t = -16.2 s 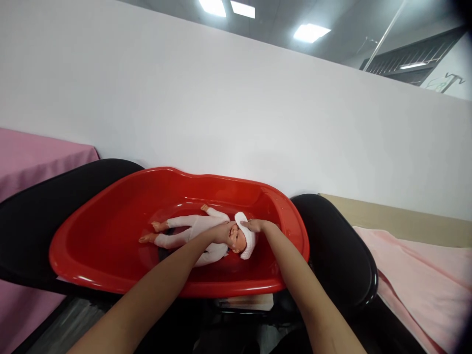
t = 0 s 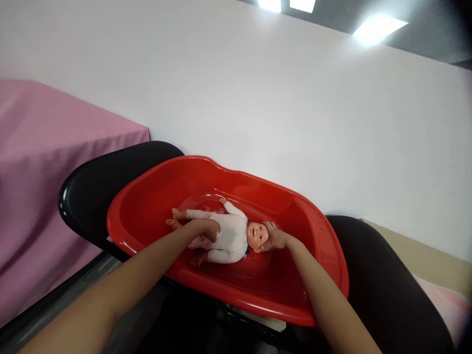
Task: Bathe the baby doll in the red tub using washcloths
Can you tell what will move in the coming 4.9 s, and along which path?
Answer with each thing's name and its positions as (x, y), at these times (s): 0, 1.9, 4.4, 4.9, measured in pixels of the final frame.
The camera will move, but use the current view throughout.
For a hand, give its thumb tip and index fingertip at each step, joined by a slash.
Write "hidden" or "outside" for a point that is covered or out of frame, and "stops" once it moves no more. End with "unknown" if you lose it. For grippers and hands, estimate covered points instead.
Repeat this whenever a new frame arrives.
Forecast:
pale pink washcloth: (202, 239) (222, 253) (221, 214) (190, 211)
left hand: (212, 224)/(204, 212) (231, 237)/(222, 226) (233, 220)/(235, 217) (205, 205)/(200, 208)

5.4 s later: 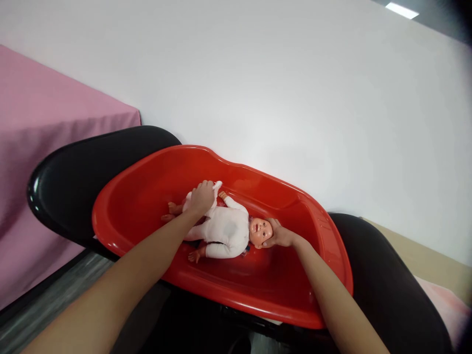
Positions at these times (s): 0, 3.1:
pale pink washcloth: (206, 200) (240, 230)
left hand: (212, 187)/(212, 190) (246, 219)/(244, 218)
right hand: (261, 249)/(261, 223) (246, 228)/(244, 222)

